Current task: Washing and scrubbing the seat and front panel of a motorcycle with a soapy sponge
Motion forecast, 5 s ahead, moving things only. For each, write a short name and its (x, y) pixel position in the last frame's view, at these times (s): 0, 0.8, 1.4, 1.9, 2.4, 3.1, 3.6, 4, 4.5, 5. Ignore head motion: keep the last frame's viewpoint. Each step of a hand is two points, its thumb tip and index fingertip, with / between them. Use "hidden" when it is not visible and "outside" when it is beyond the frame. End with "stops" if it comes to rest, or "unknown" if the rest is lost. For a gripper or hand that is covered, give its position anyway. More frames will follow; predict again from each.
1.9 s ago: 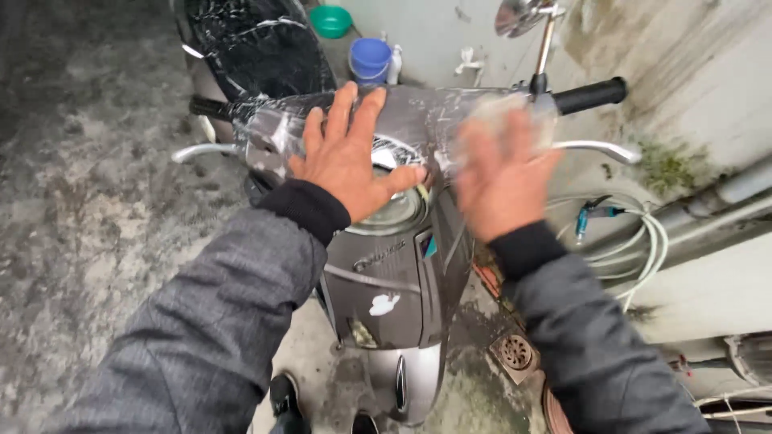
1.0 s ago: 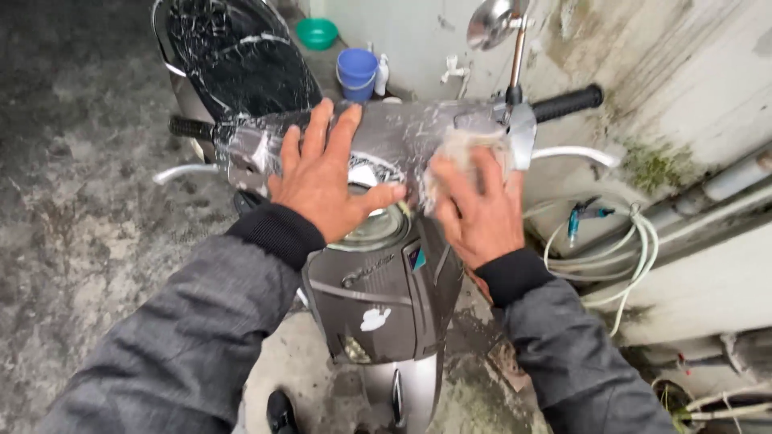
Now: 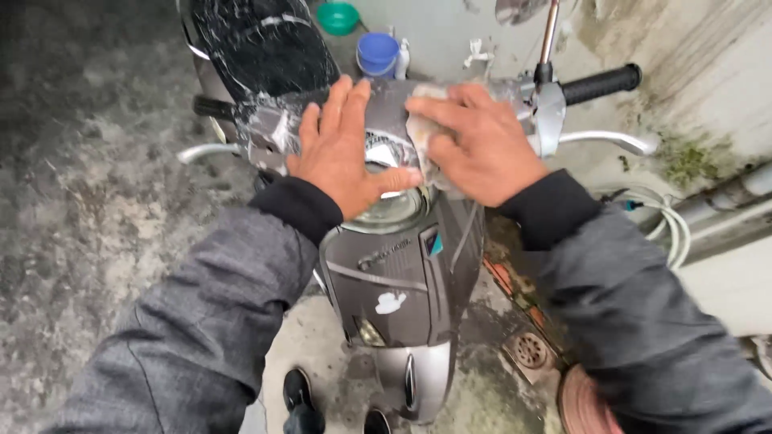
soapy beige sponge cloth: (432, 130) (504, 123) (412, 153) (414, 183) (326, 179) (318, 96) (307, 100) (313, 105) (282, 121) (240, 121)
left hand: (423, 172)/(358, 77) (420, 164)/(361, 75) (369, 114)/(366, 75) (317, 106)/(357, 102) (303, 90)/(359, 98) (240, 65)/(280, 60) (317, 108)/(307, 42) (299, 103)/(303, 78) (290, 131)/(265, 106) (243, 127)/(229, 118)
right hand: (445, 128)/(417, 96) (486, 165)/(487, 124) (380, 194)/(401, 152) (422, 192)/(425, 176) (284, 182)/(304, 159) (300, 107)/(322, 75) (292, 114)/(279, 66) (340, 206)/(362, 63) (341, 207)/(357, 66) (339, 205)/(355, 65)

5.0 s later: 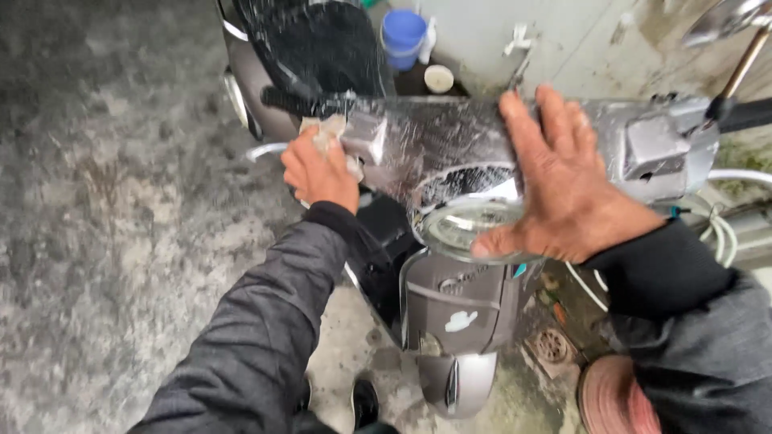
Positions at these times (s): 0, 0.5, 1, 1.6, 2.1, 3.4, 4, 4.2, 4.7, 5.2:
soapy beige sponge cloth: (328, 139) (418, 125) (492, 104) (571, 127) (620, 198) hidden (505, 350) (515, 348) (478, 325) (460, 336)
left hand: (333, 147)/(315, 134) (420, 148)/(419, 121) (482, 133)/(488, 110) (562, 125)/(517, 44) (604, 189)/(539, 126) unknown
right hand: (480, 259)/(511, 98) (485, 260)/(514, 97) (480, 237)/(577, 78) (538, 147)/(563, 120) (633, 212)/(644, 141) unknown

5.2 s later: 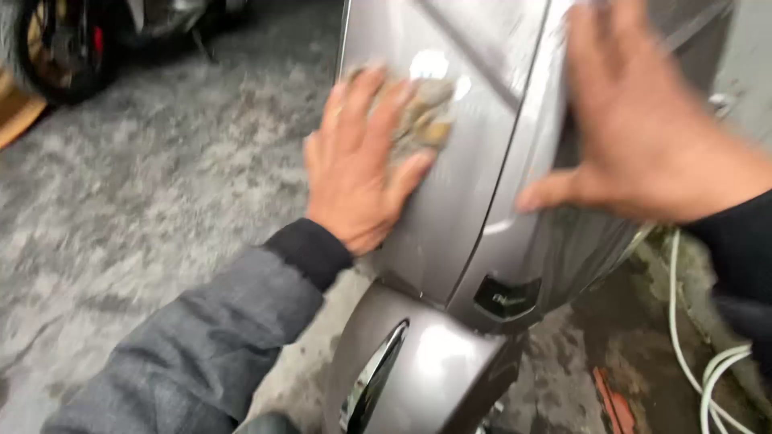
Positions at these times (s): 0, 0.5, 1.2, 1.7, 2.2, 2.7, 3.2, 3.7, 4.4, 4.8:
soapy beige sponge cloth: (410, 115) (370, 62) (544, 116) (670, 65) (668, 153) (659, 227) (634, 112) (465, 254) (453, 189) (448, 159)
left hand: (422, 127)/(389, 59) (401, 117)/(353, 57) (552, 142)/(492, 37) (527, 179)/(496, 14) (504, 212)/(486, 40) (508, 224)/(501, 36) (492, 220)/(478, 44) (464, 103)/(463, 42) (501, 205)/(473, 75) (472, 162)/(468, 72)
right hand: (518, 206)/(567, 3) (518, 223)/(573, 26) (479, 190)/(523, 73) (676, 86)/(708, 28) (686, 145)/(730, 106) (672, 234)/(710, 220) (629, 101)/(658, 45) (488, 171)/(487, 130) (416, 198)/(418, 75) (427, 247)/(451, 56)

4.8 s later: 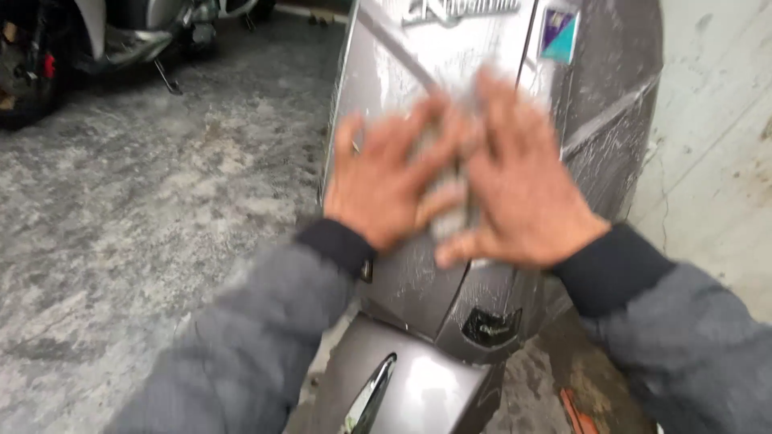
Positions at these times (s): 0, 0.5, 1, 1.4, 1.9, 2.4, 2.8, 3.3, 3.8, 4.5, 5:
soapy beige sponge cloth: (444, 193) (393, 111) (379, 201) (438, 239) (476, 165) (513, 173) (616, 64) (656, 149) (563, 273) (482, 217) (411, 28)
left hand: (466, 196)/(461, 118) (392, 127)/(355, 82) (385, 192)/(332, 157) (450, 243)/(427, 180) (484, 207)/(474, 147) (508, 172)/(487, 43) (533, 210)/(512, 88) (534, 242)/(519, 91) (500, 274)/(515, 101) (496, 138)/(483, 69) (410, 199)/(326, 155)
right hand: (428, 273)/(451, 106) (425, 252)/(477, 84) unknown

